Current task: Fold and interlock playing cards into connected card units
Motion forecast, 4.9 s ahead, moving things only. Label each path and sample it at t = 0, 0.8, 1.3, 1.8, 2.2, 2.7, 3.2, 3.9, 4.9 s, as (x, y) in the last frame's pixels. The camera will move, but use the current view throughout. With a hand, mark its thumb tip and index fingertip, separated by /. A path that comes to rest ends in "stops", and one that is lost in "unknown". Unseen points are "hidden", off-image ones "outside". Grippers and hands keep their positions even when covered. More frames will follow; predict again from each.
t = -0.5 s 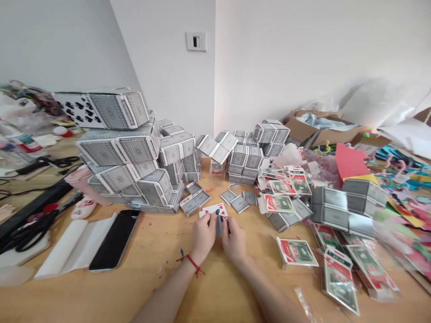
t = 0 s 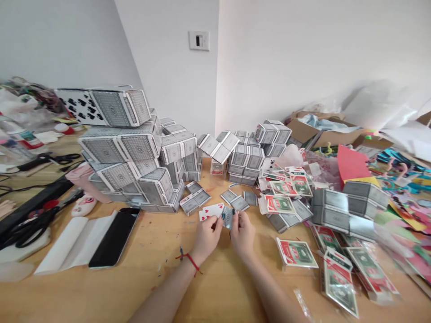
folded grey-backed card unit: (228, 218) (224, 220) (237, 204) stops
red hearts playing card: (211, 211) (211, 211) (211, 211) (217, 214) (225, 209) (229, 207) (227, 208) (228, 210) (224, 214)
six of hearts playing card: hidden hidden hidden (219, 226) (216, 223) (215, 217) (225, 208) (226, 209) (211, 209)
left hand: (222, 220)/(218, 234) (219, 219)/(215, 232) (217, 221)/(220, 211) (210, 219)/(219, 218) (222, 229)/(220, 204) (217, 226)/(219, 210) (210, 216)/(214, 206) (212, 216)/(215, 213) (207, 218)/(217, 220)
right hand: (236, 215)/(232, 220) (230, 213)/(228, 220) (244, 206)/(249, 201) (229, 211)/(228, 222) (236, 208)/(236, 214) (238, 206)/(238, 210) (235, 209)/(236, 211) (235, 208)/(235, 213) (232, 211)/(229, 218)

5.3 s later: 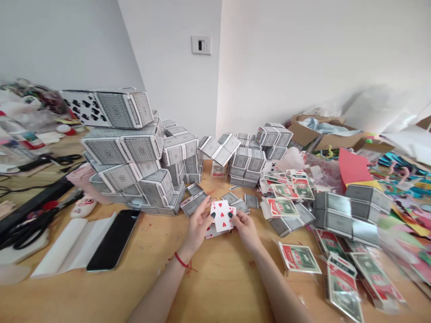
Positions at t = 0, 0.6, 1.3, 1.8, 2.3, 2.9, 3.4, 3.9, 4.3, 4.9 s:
red hearts playing card: (231, 214) (230, 217) (210, 216) (211, 217) (211, 217) (212, 218) (213, 216) (233, 215) (232, 217) (231, 218)
left hand: (212, 217)/(211, 197) (211, 214)/(211, 210) (214, 217)/(215, 212) (215, 218)/(216, 213) (215, 219)/(217, 213) (215, 220)/(217, 214) (213, 217)/(215, 213) (220, 221)/(223, 215) (219, 220)/(220, 218) (215, 220)/(212, 224)

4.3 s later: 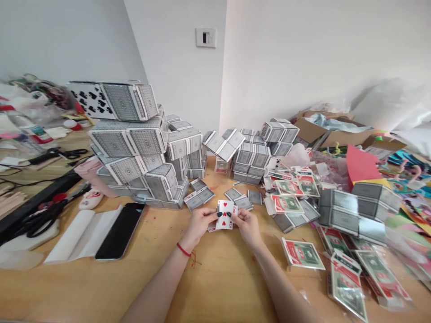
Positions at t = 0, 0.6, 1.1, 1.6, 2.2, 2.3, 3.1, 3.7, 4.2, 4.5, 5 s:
six of hearts playing card: (225, 214) (223, 217) (223, 217) (221, 216) (224, 216) (225, 215) (221, 217) (222, 223) (221, 226) (225, 215) (226, 214)
left hand: (222, 215)/(223, 213) (219, 215)/(215, 219) (216, 211)/(216, 220) (214, 212)/(217, 215) (218, 216)/(221, 216) (219, 217)/(222, 216) (214, 211)/(215, 217) (228, 218)/(227, 212) (226, 212)/(227, 213) (216, 211)/(215, 201) (217, 212)/(218, 202)
right hand: (231, 215)/(233, 218) (229, 216)/(234, 220) (228, 217)/(230, 221) (227, 217)/(223, 223) (228, 216)/(225, 212) (229, 215)/(226, 214) (229, 221)/(225, 216) (226, 220)/(230, 224) (222, 222)/(222, 220) (230, 214)/(230, 215) (232, 214)/(233, 201)

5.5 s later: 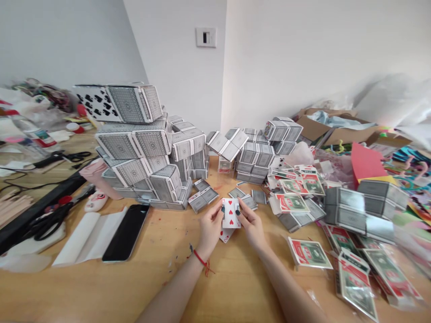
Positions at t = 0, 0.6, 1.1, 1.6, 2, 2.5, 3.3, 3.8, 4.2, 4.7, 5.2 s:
six of hearts playing card: (231, 214) (230, 218) (231, 220) (228, 227) (225, 225) (226, 223) (231, 216) (225, 211) (227, 216) (221, 220) (222, 220)
left hand: (223, 211)/(223, 201) (225, 212)/(223, 206) (225, 212)/(226, 208) (224, 216)/(230, 217) (224, 213)/(228, 205) (225, 212)/(226, 218) (228, 213)/(229, 208) (218, 207)/(220, 205) (220, 209)/(223, 211) (216, 214)/(219, 216) (218, 214)/(221, 215)
right hand: (238, 214)/(239, 200) (238, 214)/(234, 207) (238, 213)/(235, 212) (240, 210)/(232, 215) (232, 216)/(234, 221) (231, 219)/(230, 221) (239, 211)/(240, 212) (234, 214)/(231, 209) (235, 213)/(233, 211) (231, 218)/(231, 219) (231, 217)/(229, 213)

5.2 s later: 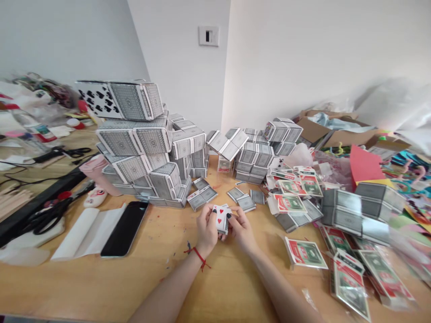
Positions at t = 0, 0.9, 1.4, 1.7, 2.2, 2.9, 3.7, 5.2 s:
left hand: (217, 212)/(219, 214) (217, 214)/(220, 215) (217, 213)/(224, 211) (225, 213)/(226, 215) (223, 210)/(223, 217) (226, 214)/(229, 216) (216, 204)/(220, 207) (215, 208)/(220, 202)
right hand: (229, 215)/(227, 212) (233, 216)/(229, 215) (230, 217)/(225, 220) (230, 217)/(226, 221) (228, 219)/(222, 219) (229, 216)/(231, 229) (226, 219)/(220, 216) (236, 212)/(229, 209)

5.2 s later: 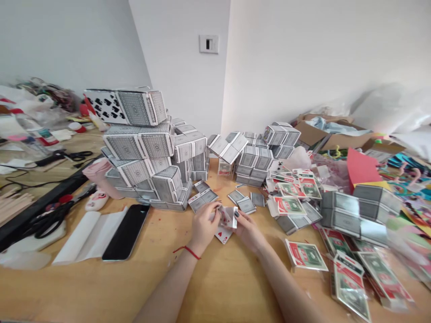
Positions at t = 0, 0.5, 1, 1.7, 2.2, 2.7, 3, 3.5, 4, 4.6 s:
left hand: (216, 211)/(222, 204) (214, 209)/(214, 202) (230, 225)/(230, 226) (225, 226)/(227, 227) (225, 228)/(227, 227) (228, 229)/(227, 230) (230, 230)/(230, 229) (237, 228)/(232, 228) (231, 222)/(234, 217) (231, 229)/(230, 207)
right hand: (237, 215)/(230, 211) (243, 211)/(238, 208) (238, 213)/(235, 207) (236, 214)/(233, 207) (234, 214)/(233, 209) (233, 216)/(231, 211) (233, 218)/(233, 214) (235, 218)/(240, 208) (229, 228)/(237, 209) (237, 224)/(236, 204)

